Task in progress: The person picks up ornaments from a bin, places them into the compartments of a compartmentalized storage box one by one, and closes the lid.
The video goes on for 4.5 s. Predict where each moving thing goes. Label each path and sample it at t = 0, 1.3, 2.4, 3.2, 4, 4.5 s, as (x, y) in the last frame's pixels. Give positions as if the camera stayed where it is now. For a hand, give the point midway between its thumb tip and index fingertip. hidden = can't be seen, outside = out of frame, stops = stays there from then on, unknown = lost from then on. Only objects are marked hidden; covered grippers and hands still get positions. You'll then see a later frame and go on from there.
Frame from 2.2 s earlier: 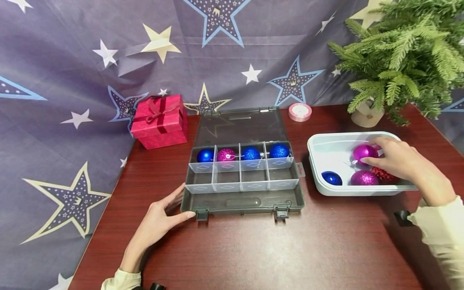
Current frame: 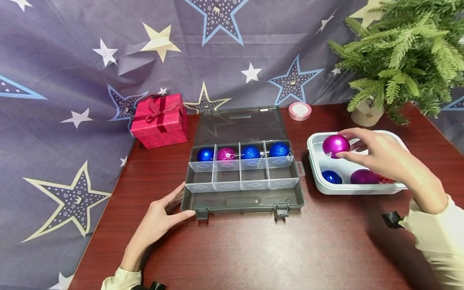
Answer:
smooth magenta ball ornament: (336, 147) (296, 153) (279, 172) stops
right hand: (334, 146) (292, 153) (289, 156) (322, 157) (325, 173) (322, 171)

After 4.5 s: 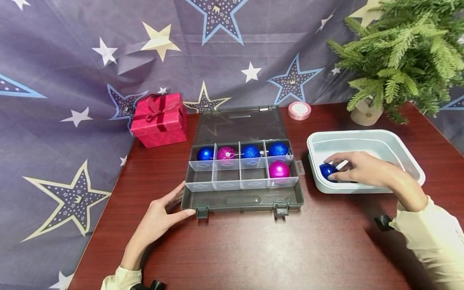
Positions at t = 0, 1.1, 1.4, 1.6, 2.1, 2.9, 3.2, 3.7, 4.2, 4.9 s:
glossy dark blue ball ornament: (328, 172) (331, 156) (328, 151) (323, 150) (305, 150) (271, 156) (261, 157) (252, 167) (256, 172) (256, 172)
right hand: (321, 171) (329, 154) (327, 149) (323, 147) (303, 148) (269, 153) (258, 154) (253, 157) (264, 154) (307, 146)

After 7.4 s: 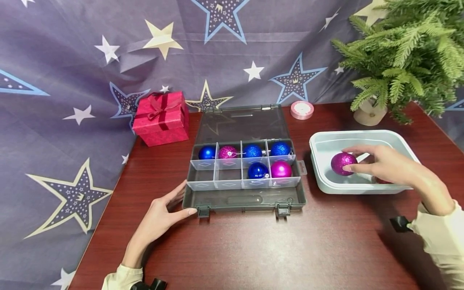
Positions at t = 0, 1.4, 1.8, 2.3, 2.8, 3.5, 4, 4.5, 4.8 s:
glittery magenta ball ornament: (344, 164) (304, 151) (287, 152) (270, 154) (256, 157) (235, 160) (229, 162) (231, 172) (231, 172)
right hand: (340, 161) (300, 146) (283, 148) (266, 151) (250, 154) (228, 158) (222, 160) (221, 160) (230, 156)

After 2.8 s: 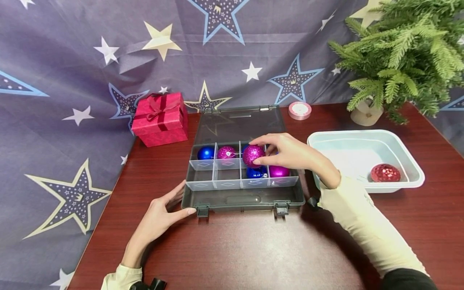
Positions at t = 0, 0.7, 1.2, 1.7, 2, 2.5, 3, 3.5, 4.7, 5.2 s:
glittery magenta ball ornament: (254, 156) (233, 159) (227, 161) (229, 172) stops
right hand: (248, 154) (227, 158) (220, 160) (220, 160) (229, 156) (258, 149) (303, 144) (341, 151) (378, 160) (376, 162)

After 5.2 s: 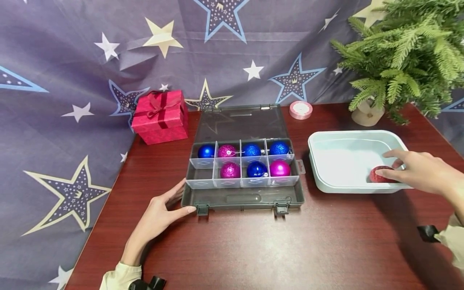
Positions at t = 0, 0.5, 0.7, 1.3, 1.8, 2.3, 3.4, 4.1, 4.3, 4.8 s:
red patterned ball ornament: (383, 175) (368, 175) (364, 173) (354, 158) (344, 151) (328, 146) (286, 146) (264, 147) (257, 150) (245, 153)
right hand: (377, 163) (361, 172) (357, 170) (350, 155) (342, 149) (326, 144) (282, 143) (260, 145) (254, 147) (240, 150)

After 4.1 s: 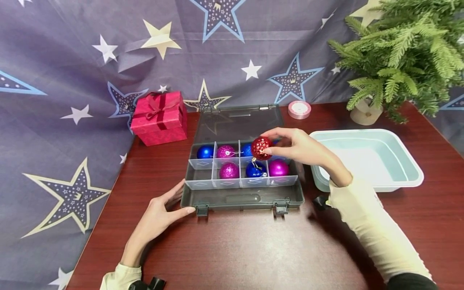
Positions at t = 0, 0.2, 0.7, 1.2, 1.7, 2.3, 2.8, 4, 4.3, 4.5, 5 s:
red patterned ball ornament: (262, 147) (255, 150) (244, 153) (228, 156) (214, 158) (203, 161) (202, 161) (203, 173) stops
right hand: (259, 146) (252, 147) (239, 151) (225, 153) (210, 154) (198, 157) (196, 157) (218, 144) (240, 129) (253, 121) (273, 107)

